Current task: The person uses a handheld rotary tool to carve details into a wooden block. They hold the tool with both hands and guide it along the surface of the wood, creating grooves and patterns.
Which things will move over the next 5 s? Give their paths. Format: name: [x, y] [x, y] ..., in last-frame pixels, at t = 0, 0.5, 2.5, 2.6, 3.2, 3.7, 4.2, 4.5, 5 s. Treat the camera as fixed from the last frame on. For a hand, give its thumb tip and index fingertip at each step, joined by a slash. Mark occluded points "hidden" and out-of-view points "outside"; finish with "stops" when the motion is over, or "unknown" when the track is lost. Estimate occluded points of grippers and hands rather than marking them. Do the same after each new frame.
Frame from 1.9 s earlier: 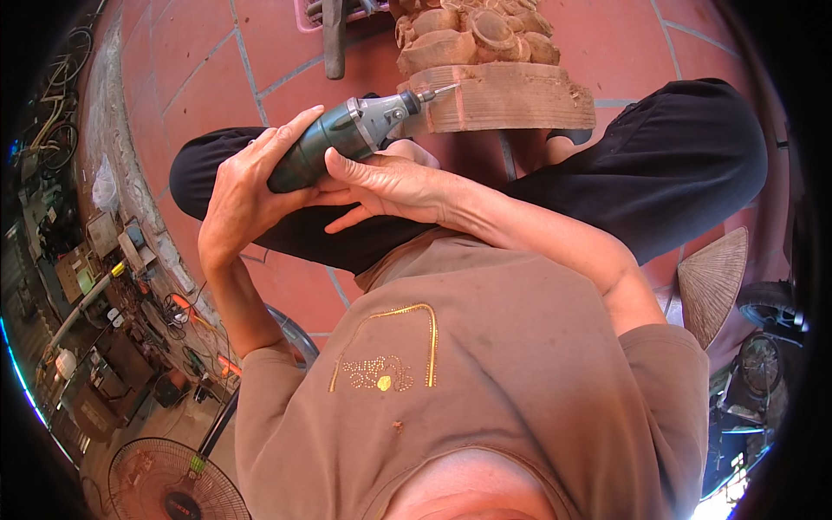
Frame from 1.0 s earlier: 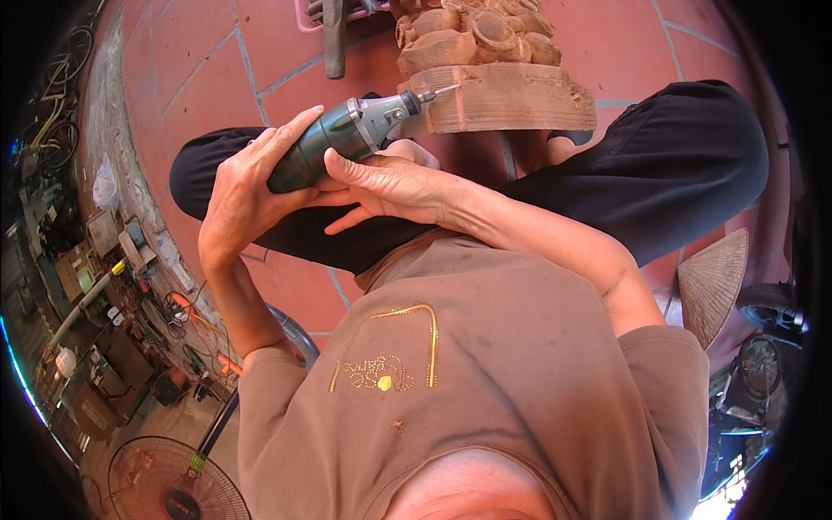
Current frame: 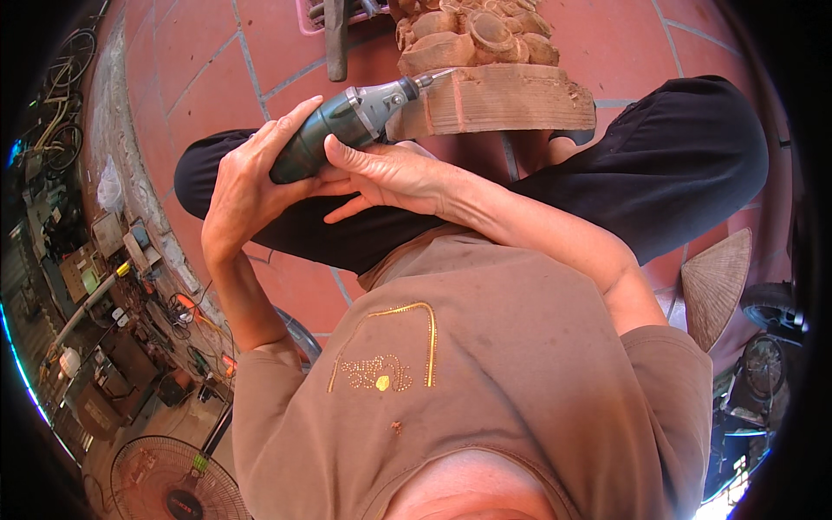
green and silver rotary tool: [341, 126] [340, 135] [339, 132] [339, 133] [340, 144] [342, 156] [339, 131] [343, 148] [346, 168]
left hand: [317, 176]/[318, 95] [314, 188]/[317, 104] [313, 184]/[315, 100] [313, 185]/[314, 101] [310, 195]/[317, 114] [309, 205]/[320, 124] [314, 185]/[317, 103] [310, 199]/[319, 118] [312, 214]/[327, 133]
right hand: [327, 137]/[302, 163] [326, 152]/[302, 174] [323, 145]/[299, 168] [324, 145]/[299, 169] [328, 159]/[298, 183] [332, 173]/[301, 192] [325, 146]/[302, 171] [331, 164]/[301, 186] [335, 186]/[306, 201]

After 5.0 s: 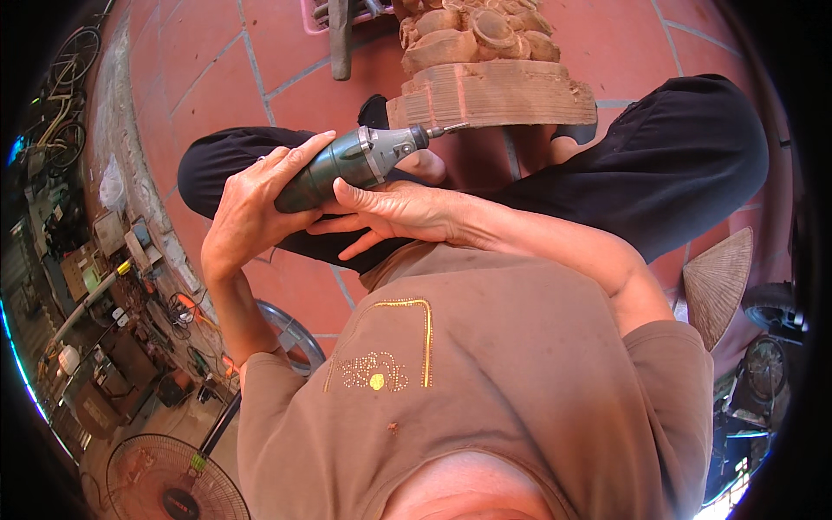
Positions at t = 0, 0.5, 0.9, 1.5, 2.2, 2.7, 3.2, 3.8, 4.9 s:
green and silver rotary tool: [348, 162] [344, 139] [345, 123] [348, 155] [347, 154] [348, 156] [346, 153] [333, 177] [336, 174]
left hand: [314, 208]/[330, 128] [314, 190]/[323, 107] [319, 175]/[324, 92] [313, 203]/[325, 123] [313, 202]/[326, 121] [314, 202]/[328, 123] [312, 199]/[323, 119] [304, 224]/[308, 149] [302, 223]/[309, 147]
right hand: [338, 178]/[308, 197] [331, 154]/[304, 173] [330, 136]/[308, 159] [337, 168]/[305, 191] [336, 168]/[306, 189] [336, 172]/[306, 190] [336, 167]/[305, 185] [322, 196]/[306, 213] [325, 192]/[304, 210]

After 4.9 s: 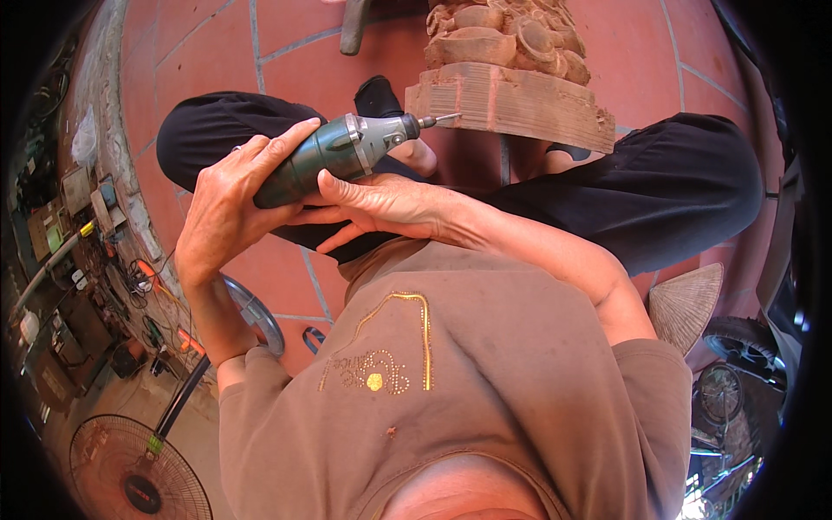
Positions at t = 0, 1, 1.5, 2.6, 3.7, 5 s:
green and silver rotary tool: [334, 152] [334, 133] [337, 123] [338, 147] stops
left hand: [287, 201]/[310, 119] [300, 185]/[317, 98] [304, 177]/[320, 89] [298, 198]/[318, 114] [295, 197]/[314, 110] [295, 199]/[317, 116]
right hand: [325, 171]/[289, 186] [325, 152]/[287, 166] [331, 142]/[290, 160] [331, 167]/[290, 183] [325, 165]/[288, 184] unknown

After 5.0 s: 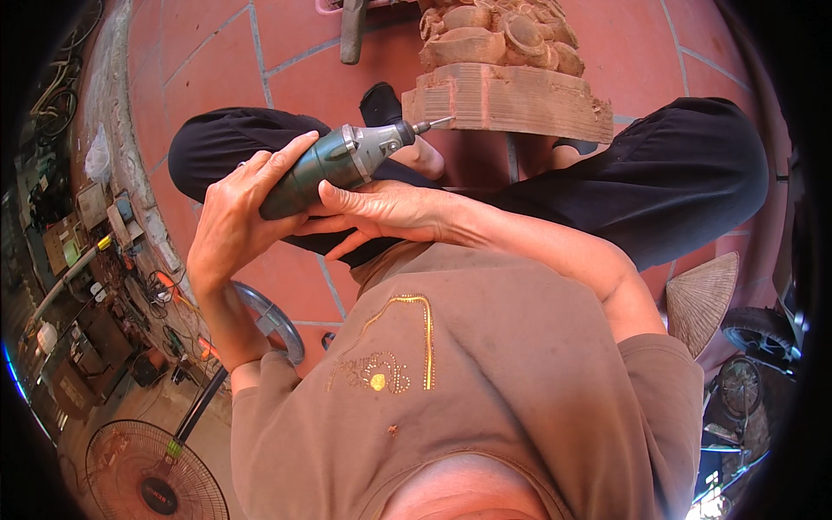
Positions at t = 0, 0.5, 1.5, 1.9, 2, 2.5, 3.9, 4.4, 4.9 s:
green and silver rotary tool: [334, 161] [335, 155] [334, 142] [333, 159] [332, 162] [332, 159] [333, 150] [334, 143] [334, 134]
left hand: [297, 210]/[311, 129] [300, 204]/[311, 121] [305, 196]/[311, 112] [298, 209]/[311, 126] [297, 211]/[311, 130] [298, 209]/[310, 127] [301, 204]/[312, 118] [305, 198]/[314, 112] [301, 190]/[306, 106]

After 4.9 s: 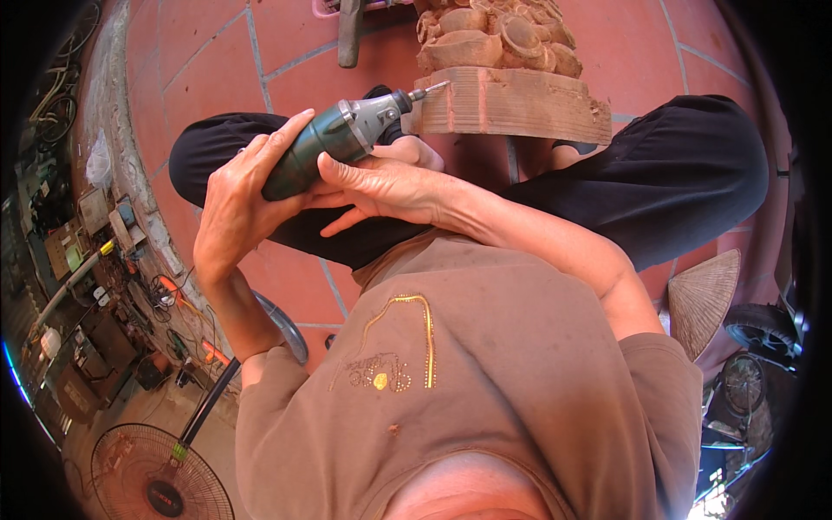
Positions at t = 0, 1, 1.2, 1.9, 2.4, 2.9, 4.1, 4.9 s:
green and silver rotary tool: [333, 139] [359, 157] [371, 154] [378, 151] [378, 151] [381, 151] [381, 150] [381, 136]
left hand: [301, 196]/[304, 112] [318, 208]/[338, 121] [322, 203]/[352, 118] [327, 196]/[366, 111] [324, 194]/[369, 112] [326, 194]/[371, 111] [335, 197]/[371, 109] [336, 185]/[370, 95]
right hand: [323, 158]/[293, 176] [351, 183]/[313, 192] [368, 181]/[323, 184] unknown

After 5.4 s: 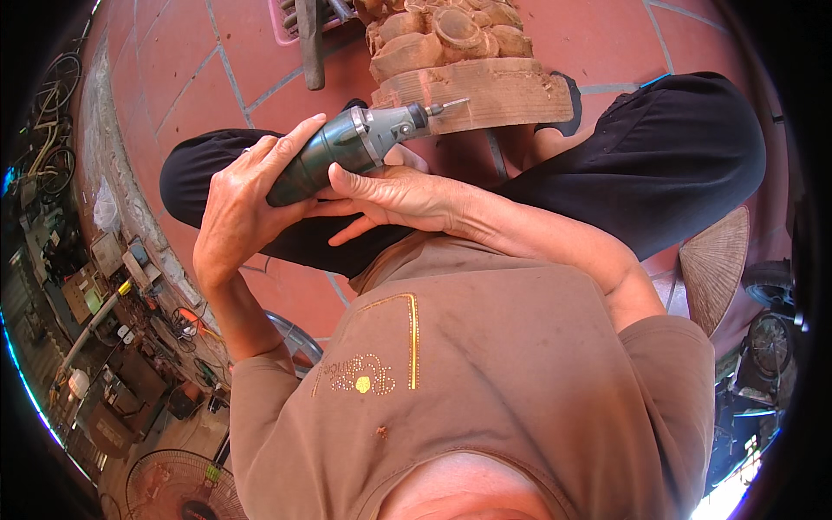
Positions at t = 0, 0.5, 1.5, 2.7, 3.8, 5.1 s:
green and silver rotary tool: [342, 147] [341, 142] [339, 132] [335, 123] [336, 164] [340, 154]
right hand: [330, 168]/[300, 175] [328, 165]/[302, 175] [327, 150]/[297, 164] [326, 136]/[292, 161] unknown

